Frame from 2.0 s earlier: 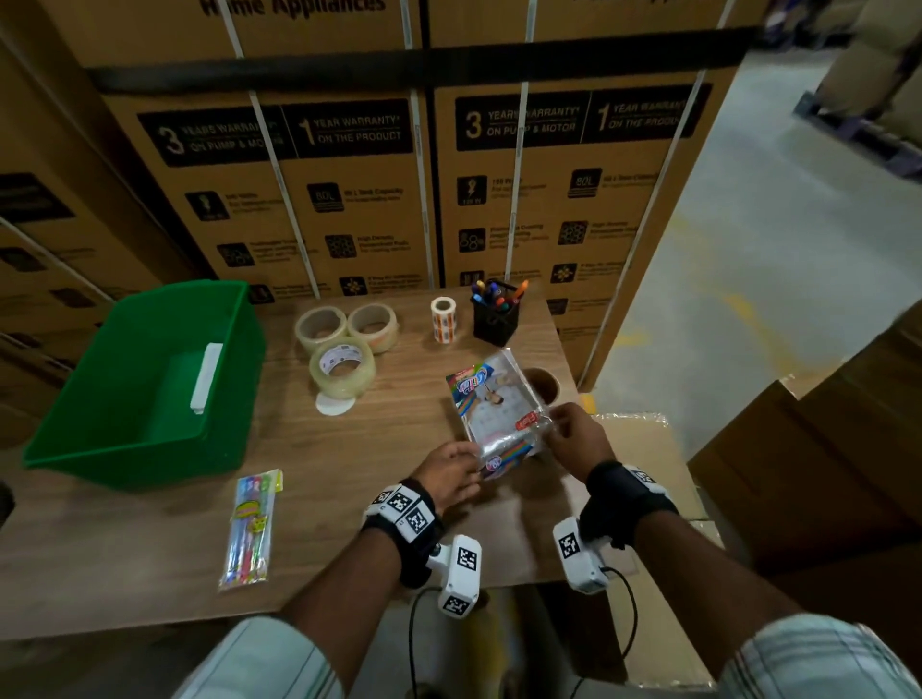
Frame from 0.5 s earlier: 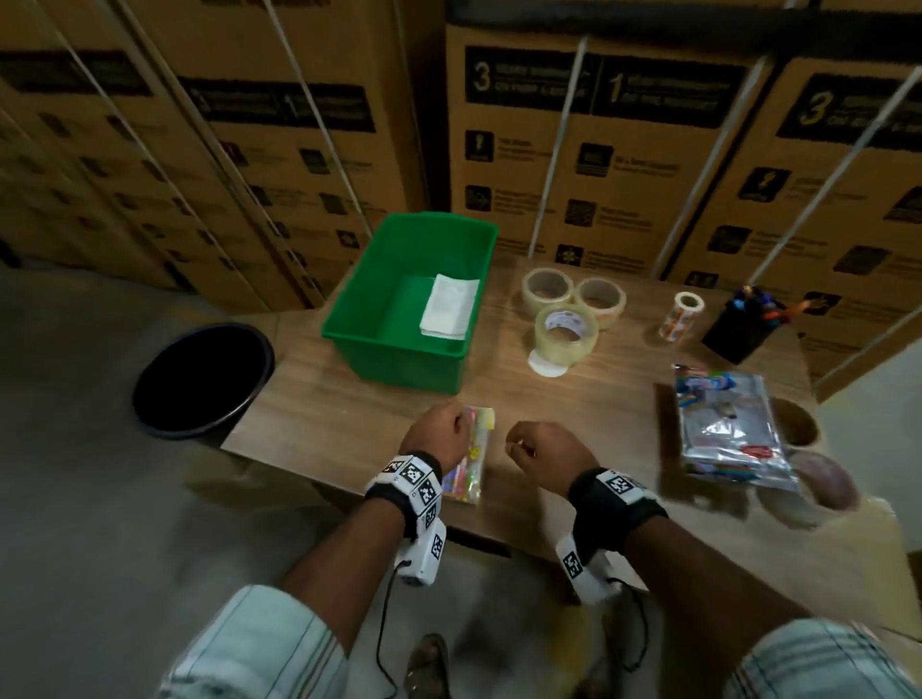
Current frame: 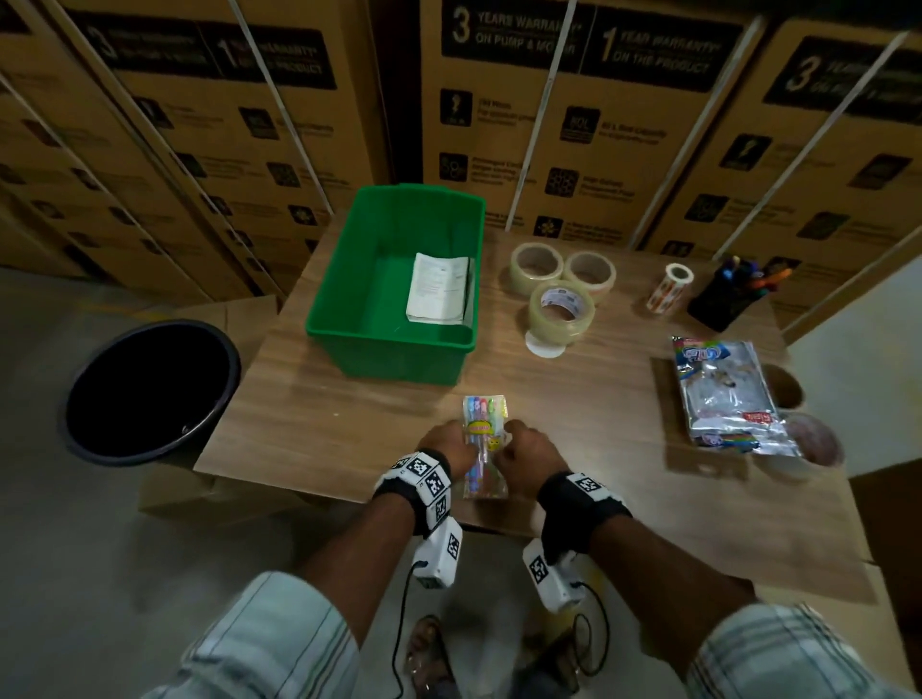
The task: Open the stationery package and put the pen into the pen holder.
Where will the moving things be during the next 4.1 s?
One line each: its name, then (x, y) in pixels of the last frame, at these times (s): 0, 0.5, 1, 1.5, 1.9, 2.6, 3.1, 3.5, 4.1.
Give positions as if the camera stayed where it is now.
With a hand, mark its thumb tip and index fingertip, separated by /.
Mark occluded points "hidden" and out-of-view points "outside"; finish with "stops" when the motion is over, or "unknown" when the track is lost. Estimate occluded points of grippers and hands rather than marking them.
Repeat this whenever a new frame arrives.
narrow pen package with yellow top: (486, 445) (524, 417) (656, 334) (704, 305) (637, 250) (585, 223) (607, 204) (655, 190) (611, 220)
bunch of pink and purple pens: (484, 458) (520, 439) (660, 359) (708, 329) hidden hidden hidden (660, 264) (702, 252)
bunch of green and blue pens: (493, 458) (532, 439) (673, 357) hidden hidden hidden hidden hidden hidden
left hand: (482, 449)/(475, 445) (507, 416)/(509, 414) (648, 344)/(647, 347) (688, 324)/(702, 323) (643, 287)/(654, 268) (596, 234)/(614, 226) (622, 218)/(632, 204) (659, 217)/(679, 193) (630, 225)/(622, 225)
right hand: (496, 451)/(505, 432) (524, 422)/(523, 423) (658, 323)/(664, 339) (731, 314)/(712, 314) (652, 294)/(639, 275) (626, 272)/(609, 268) (664, 256)/(653, 252) (667, 260)/(647, 255) (720, 269)/(722, 264)

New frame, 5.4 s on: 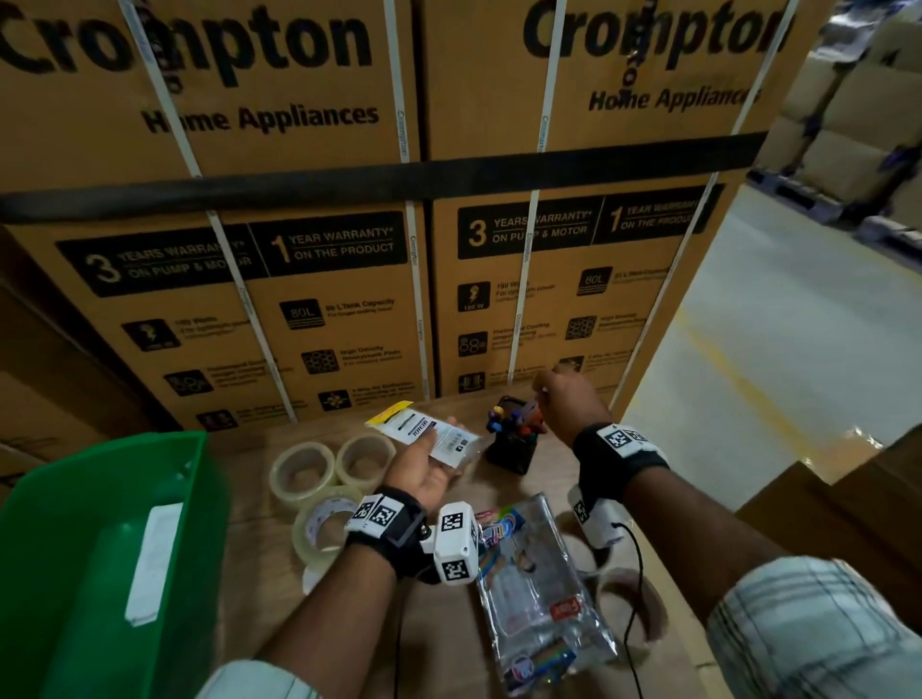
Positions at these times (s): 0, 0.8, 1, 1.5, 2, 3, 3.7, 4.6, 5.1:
narrow pen package with yellow top: (425, 434) (369, 399) (369, 390) (317, 376) (333, 405) (450, 426) (440, 430) (441, 422) (463, 451)
bunch of green and blue pens: hidden hidden hidden (391, 437) (441, 427) (562, 378) (529, 386) (529, 412) (530, 426)
left hand: (437, 433)/(449, 429) (383, 413)/(385, 388) (362, 398)/(385, 378) (293, 377)/(332, 357) (336, 405)/(359, 397) (463, 428)/(469, 425) (447, 431)/(452, 432) (445, 422)/(452, 423) (462, 461)/(469, 455)
right hand: (544, 397)/(538, 386) (427, 453)/(414, 455) (416, 446)/(393, 452) (378, 440)/(360, 438) (458, 442)/(455, 438) (610, 389)/(607, 387) (556, 375)/(543, 361) (533, 409)/(516, 398) (491, 485)/(499, 488)

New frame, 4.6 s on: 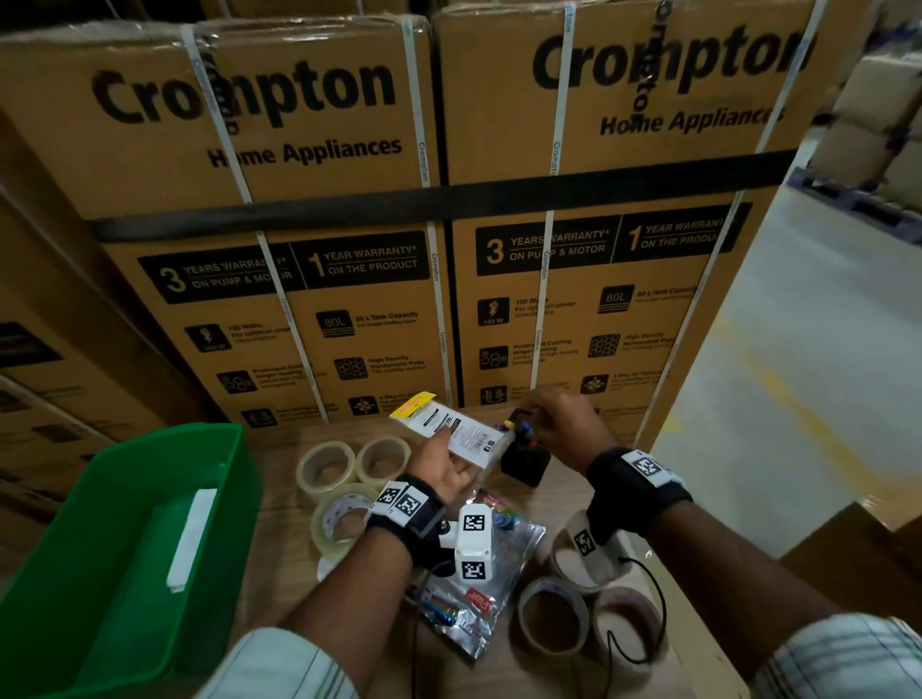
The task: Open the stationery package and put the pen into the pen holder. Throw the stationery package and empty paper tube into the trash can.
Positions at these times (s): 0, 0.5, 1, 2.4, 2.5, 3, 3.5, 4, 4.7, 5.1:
large clear stationery package with colorful print: (480, 576) (480, 576) (485, 579) (362, 596) (292, 628) outside outside outside outside outside
narrow pen package with yellow top: (449, 428) (464, 456) (503, 505) (414, 585) (345, 614) outside outside outside outside hidden
left hand: (452, 428)/(460, 430) (463, 465)/(470, 460) (469, 537)/(474, 546) (316, 634)/(309, 642) (230, 679)/(217, 698) outside outside outside outside outside
right hand: (536, 420)/(520, 408) (489, 490)/(496, 493) (524, 537)/(522, 540) (444, 626)/(447, 650) (381, 658)/(383, 690) outside outside outside outside outside

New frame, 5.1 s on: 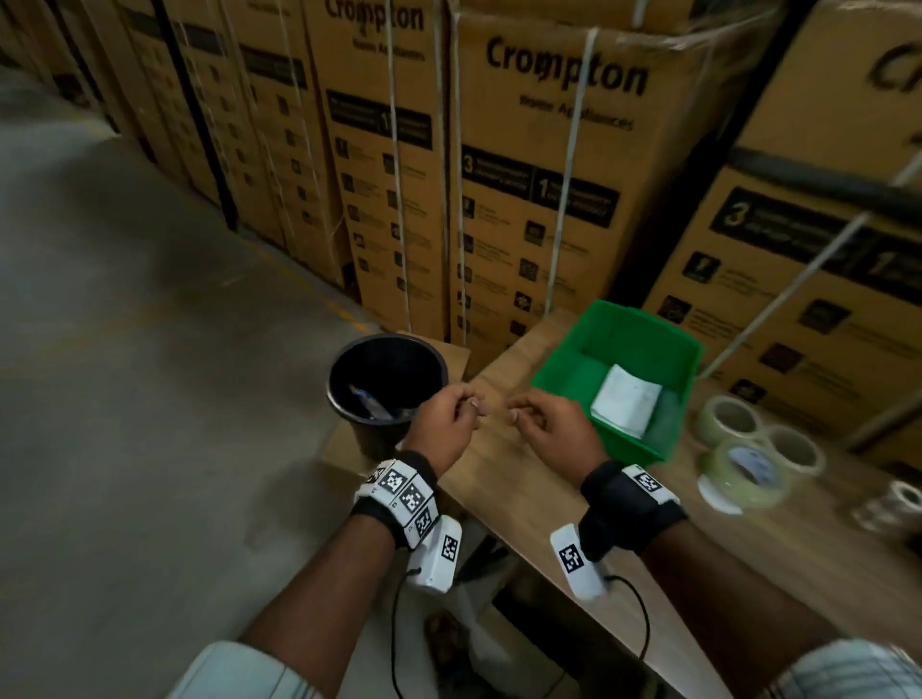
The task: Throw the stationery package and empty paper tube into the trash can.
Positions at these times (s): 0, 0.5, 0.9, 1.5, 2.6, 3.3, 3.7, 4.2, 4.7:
brown paper tube with printed lining: outside outside outside outside outside (652, 526) (418, 437) (366, 364) (369, 368)
white paper tube: outside outside outside outside outside (700, 576) (462, 461) (413, 378) (398, 387)
left hand: (474, 401)/(487, 399) (707, 488)/(731, 496) outside outside outside (634, 510)/(623, 516) (403, 445)/(404, 445) (350, 366)/(356, 362) (363, 364)/(365, 364)
right hand: (515, 415)/(505, 409) (804, 546)/(788, 535) outside outside outside (747, 569)/(741, 581) (481, 456)/(476, 456) (427, 360)/(426, 363) (409, 358)/(405, 363)

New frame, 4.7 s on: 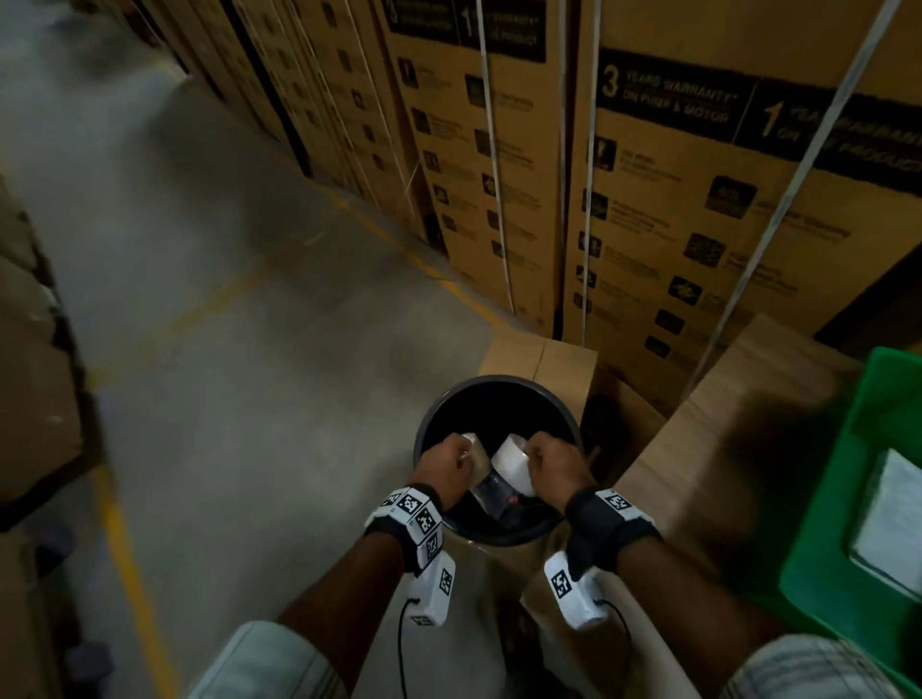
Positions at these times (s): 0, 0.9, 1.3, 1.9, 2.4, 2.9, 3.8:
white paper tube: (513, 463) (527, 492) stops
left hand: (465, 456)/(467, 447) (578, 643)/(589, 634) outside outside outside outside outside
right hand: (532, 450)/(525, 450) (670, 688)/(653, 684) outside outside outside outside outside

